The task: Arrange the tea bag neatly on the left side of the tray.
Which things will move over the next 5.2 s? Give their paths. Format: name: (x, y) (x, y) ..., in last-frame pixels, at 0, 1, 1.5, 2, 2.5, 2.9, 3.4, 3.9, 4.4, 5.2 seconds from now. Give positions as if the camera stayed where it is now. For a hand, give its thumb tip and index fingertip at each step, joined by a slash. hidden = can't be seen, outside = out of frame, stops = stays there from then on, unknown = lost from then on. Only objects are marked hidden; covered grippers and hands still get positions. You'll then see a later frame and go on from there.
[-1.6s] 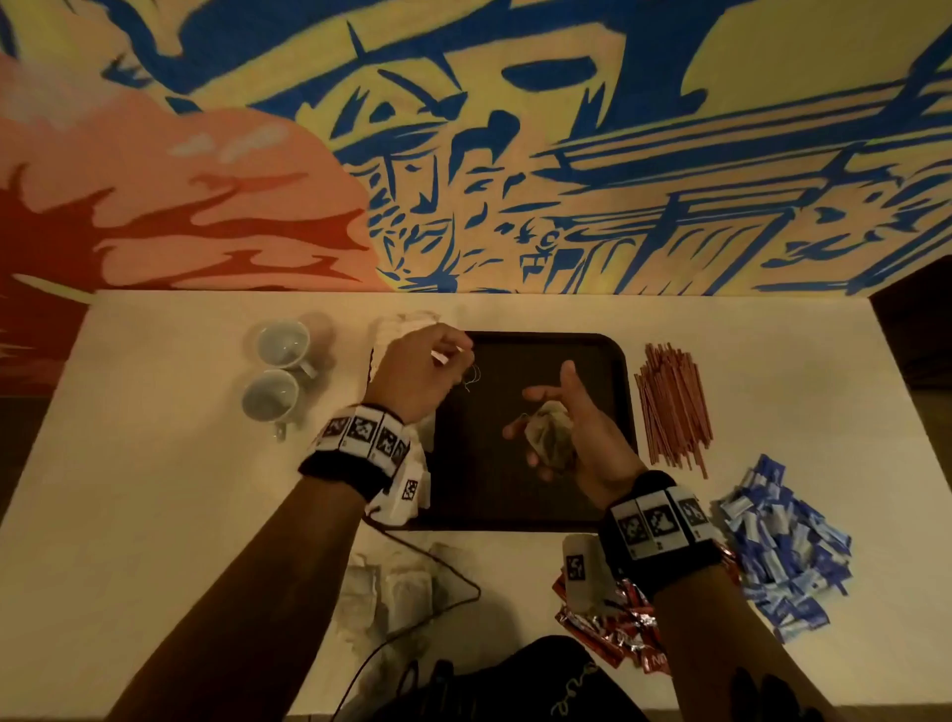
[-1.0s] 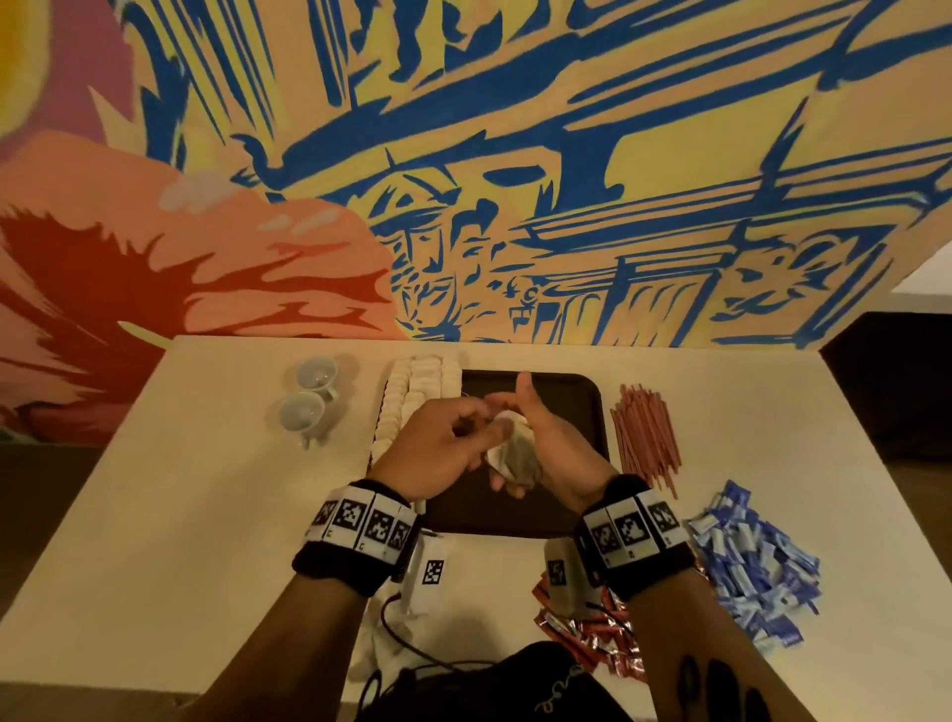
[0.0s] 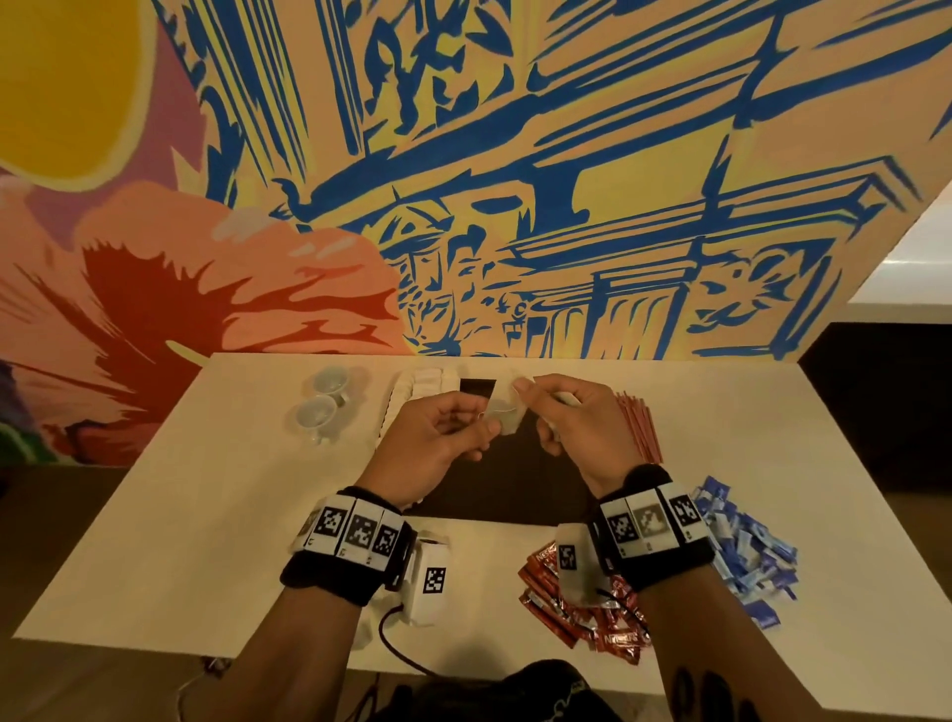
white tea bag: (506, 405) (440, 378) (444, 400) (448, 407) (448, 407) hidden hidden hidden hidden hidden
white tea bag: hidden hidden hidden hidden hidden (476, 406) (472, 425) (481, 456) (494, 439) (444, 403)
white tea bag: (565, 399) (498, 422) (503, 437) (499, 425) (506, 416) (495, 402) (507, 417) (529, 432) (555, 451) (546, 430)
left hand: (495, 424)/(494, 408) (437, 364)/(441, 364) (443, 393)/(444, 391) (445, 403)/(448, 400) (453, 392)/(452, 377) (449, 383)/(453, 387) (454, 417)/(458, 411) (463, 445)/(468, 439) (472, 436)/(474, 424) (439, 382)/(434, 388)
right hand: (523, 380)/(519, 394) (469, 404)/(472, 405) (497, 432)/(481, 429) (488, 417)/(478, 419) (503, 419)/(494, 412) (492, 409)/(484, 397) (511, 414)/(503, 409) (489, 425)/(496, 460) (512, 454)/(504, 447) (518, 415)/(512, 421)

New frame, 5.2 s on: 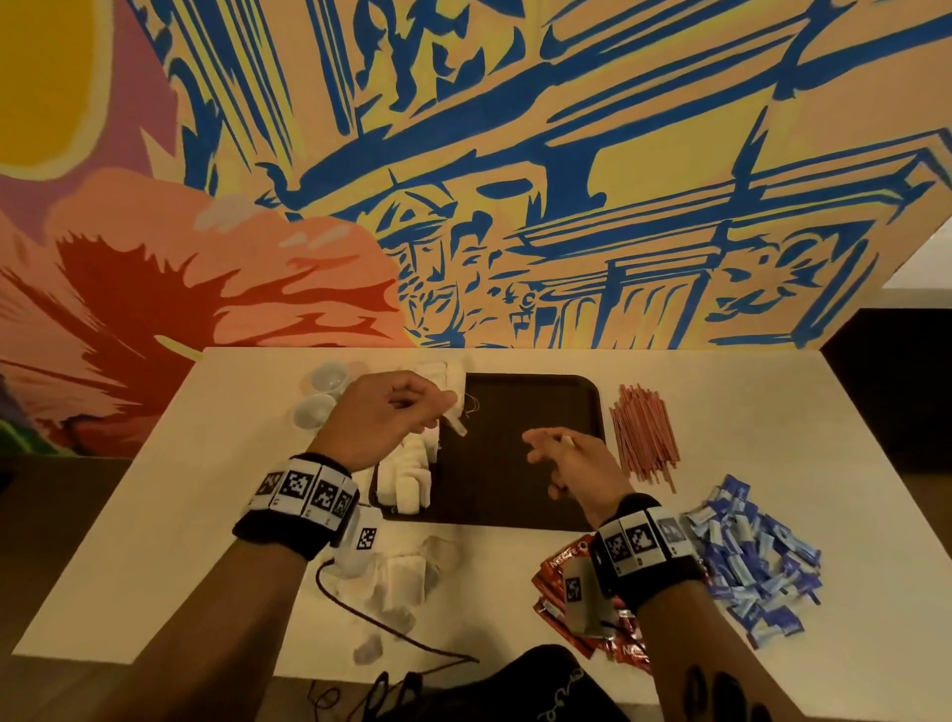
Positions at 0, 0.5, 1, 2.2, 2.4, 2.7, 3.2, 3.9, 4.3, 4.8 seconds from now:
white tea bag: (564, 442) (523, 445) (503, 428) (480, 383) (474, 381) (470, 376) (454, 368) (439, 387) (448, 417) (439, 408)
left hand: (448, 397)/(442, 402) (435, 423)/(441, 413) (439, 400)/(449, 397) (470, 367)/(475, 363) (464, 364)/(468, 359) (457, 362)/(463, 356) (445, 360)/(452, 352) (439, 378)/(442, 379) (452, 406)/(453, 409) (413, 431)/(414, 425)
right hand: (533, 427)/(526, 432) (523, 438)/(515, 422) (508, 435)/(509, 422) (491, 402)/(494, 374) (484, 402)/(489, 373) (479, 390)/(482, 367) (451, 390)/(452, 359) (469, 455)/(476, 449) (463, 540)/(466, 531) (466, 555)/(462, 535)

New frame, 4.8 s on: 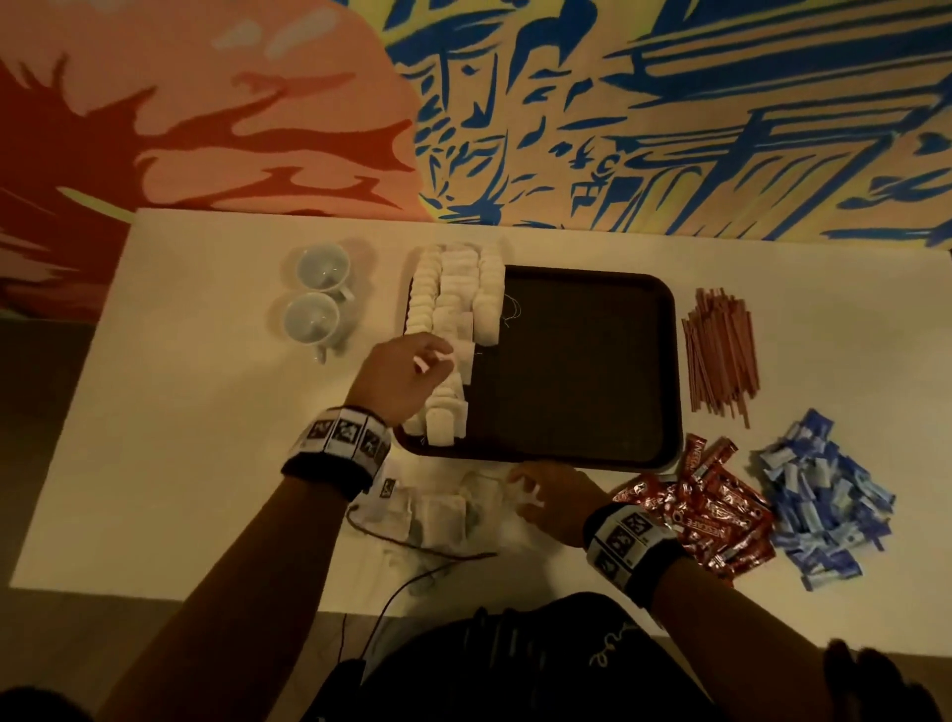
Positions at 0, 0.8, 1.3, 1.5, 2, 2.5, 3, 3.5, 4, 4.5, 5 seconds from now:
bunch of white tea bags: (434, 521) (422, 518) (420, 514) (416, 521) (417, 514) (411, 515) (408, 516) (405, 507) (398, 505) (390, 501) (451, 488)
left hand: (451, 364)/(452, 354) (392, 528)/(334, 509) (376, 524)/(363, 511) (366, 522)/(356, 507) (402, 533)/(375, 473) (355, 501)/(353, 500) (386, 558)/(353, 481) (407, 552)/(378, 487) (386, 527)/(378, 514) (381, 510)/(373, 499) (438, 518)/(436, 491)
right hand: (517, 506)/(509, 478) (477, 512)/(489, 471) (461, 509)/(478, 472) (467, 507)/(476, 502) (417, 539)/(450, 464) (447, 507)/(450, 485) (442, 505)/(447, 494) (418, 554)/(433, 511) (436, 526)/(456, 485) (441, 516)/(454, 486) (453, 450)/(428, 467)

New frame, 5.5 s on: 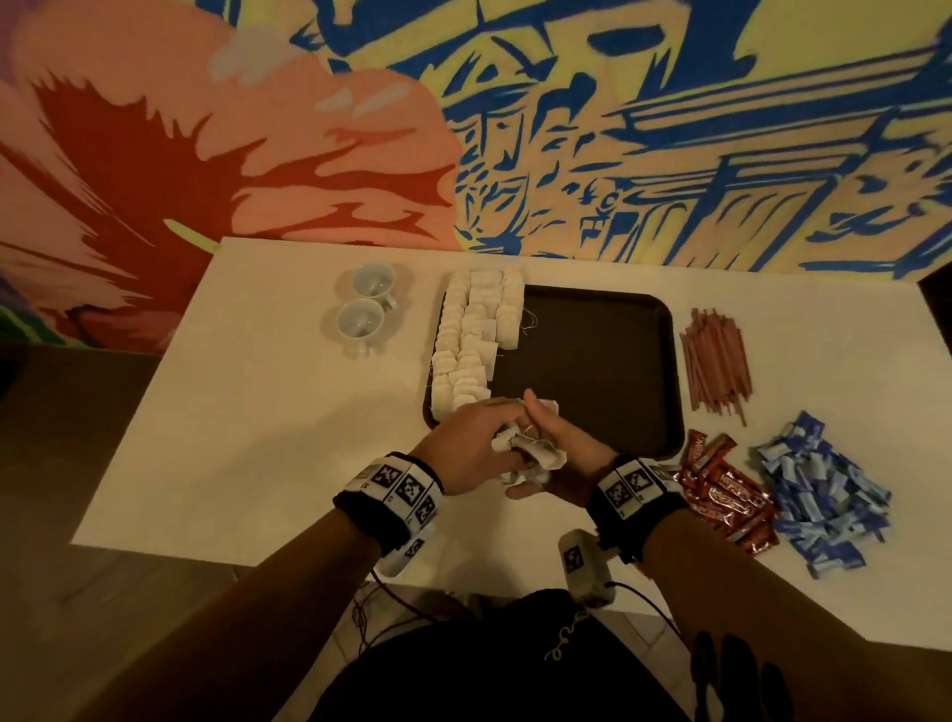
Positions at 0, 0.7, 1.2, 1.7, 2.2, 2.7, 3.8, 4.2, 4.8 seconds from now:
bunch of white tea bags: (530, 451) (616, 370) (637, 360) (675, 357) (645, 363) (621, 357) (599, 349) (593, 350) (644, 361)
white tea bag: hidden (546, 417) (556, 357) (601, 346) (523, 294) (510, 349) (511, 329) hidden hidden
white tea bag: hidden hidden hidden hidden hidden hidden hidden (581, 324) (557, 301)
left hand: (531, 457)/(538, 428) (570, 402)/(545, 372) (581, 361)/(565, 325) (588, 338)/(566, 328) (513, 284)/(513, 279) (517, 352)/(515, 350) (514, 304)/(514, 297) (581, 317)/(581, 303) (538, 297)/(544, 301)
right hand: (521, 393)/(483, 427) (582, 372)/(578, 367) (595, 362)/(587, 343) (628, 361)/(630, 338) (621, 352)/(616, 354) (589, 353)/(593, 359) (574, 345)/(577, 344) (564, 351)/(559, 344) (616, 356)/(614, 350)

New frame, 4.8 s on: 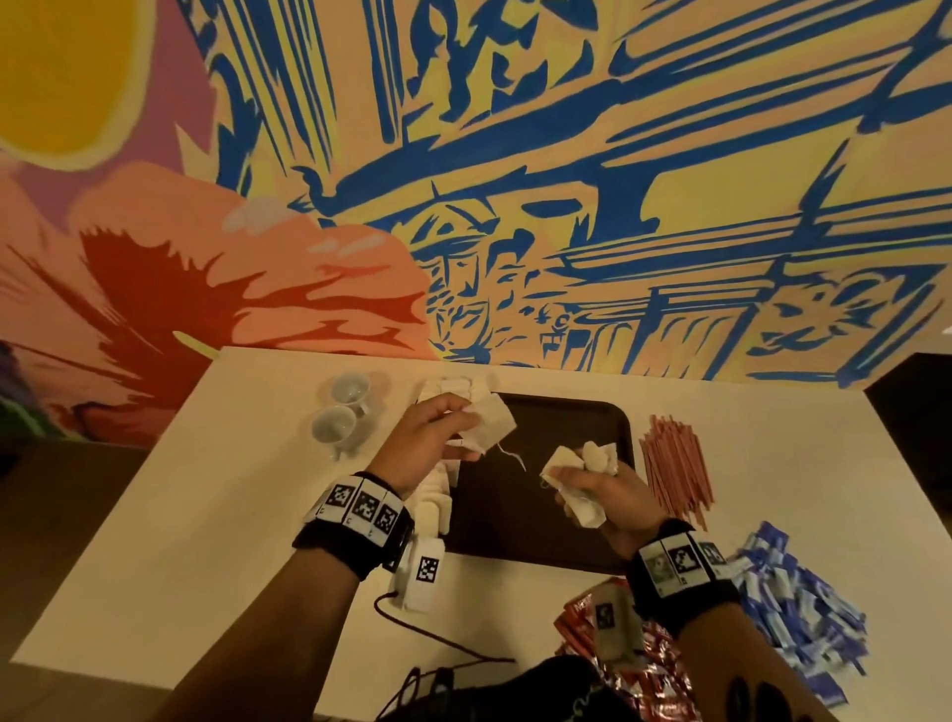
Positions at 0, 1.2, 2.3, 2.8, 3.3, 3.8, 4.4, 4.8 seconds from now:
bunch of white tea bags: (580, 476) (567, 482) (570, 508) (571, 510) (550, 482) (536, 492) (567, 501) (545, 502)
white tea bag: (488, 423) (468, 412) (480, 454) (477, 452) (472, 443) stops
white tea bag: hidden hidden hidden hidden (524, 461) (490, 472) (503, 491) (493, 479)
left hand: (473, 418)/(477, 423) (475, 393)/(468, 409) (467, 431)/(484, 437) (467, 428)/(480, 427) (467, 416)/(468, 416) (489, 462)/(493, 462) (504, 498)/(514, 479) (496, 497)/(496, 483)
right hand: (552, 471)/(554, 464) (542, 473)/(552, 470) (546, 492)/(555, 496) (548, 494)/(558, 495) (524, 471)/(528, 470) (493, 495)/(494, 482) (527, 489)/(520, 475) (506, 504)/(516, 496)

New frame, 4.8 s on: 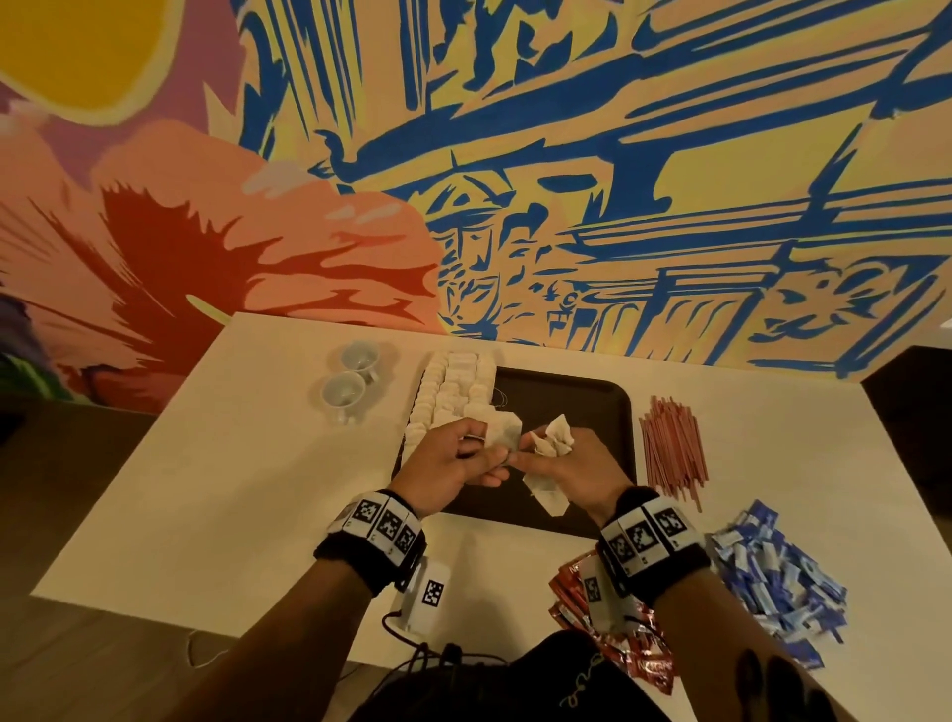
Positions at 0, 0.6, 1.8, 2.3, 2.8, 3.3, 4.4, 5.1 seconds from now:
bunch of white tea bags: (549, 459) (525, 446) (543, 482) (546, 472) (558, 469) (597, 498) (631, 514) (578, 444)
white tea bag: (501, 432) (484, 428) (477, 422) stops
white tea bag: hidden hidden hidden hidden hidden (554, 468) (558, 479) (471, 390)
left hand: (503, 452)/(502, 441) (479, 431)/(486, 418) (476, 417)/(476, 419) (478, 399)/(472, 394) (529, 465)/(541, 435) (531, 453)/(535, 457) (539, 451)/(547, 445) (459, 383)/(466, 379)
right hand: (512, 459)/(521, 453) (484, 452)/(493, 448) (519, 476)/(523, 470) (521, 467)/(524, 462) (525, 477)/(530, 478) (548, 499)/(548, 482) (582, 492)/(580, 486) (551, 420)/(545, 424)

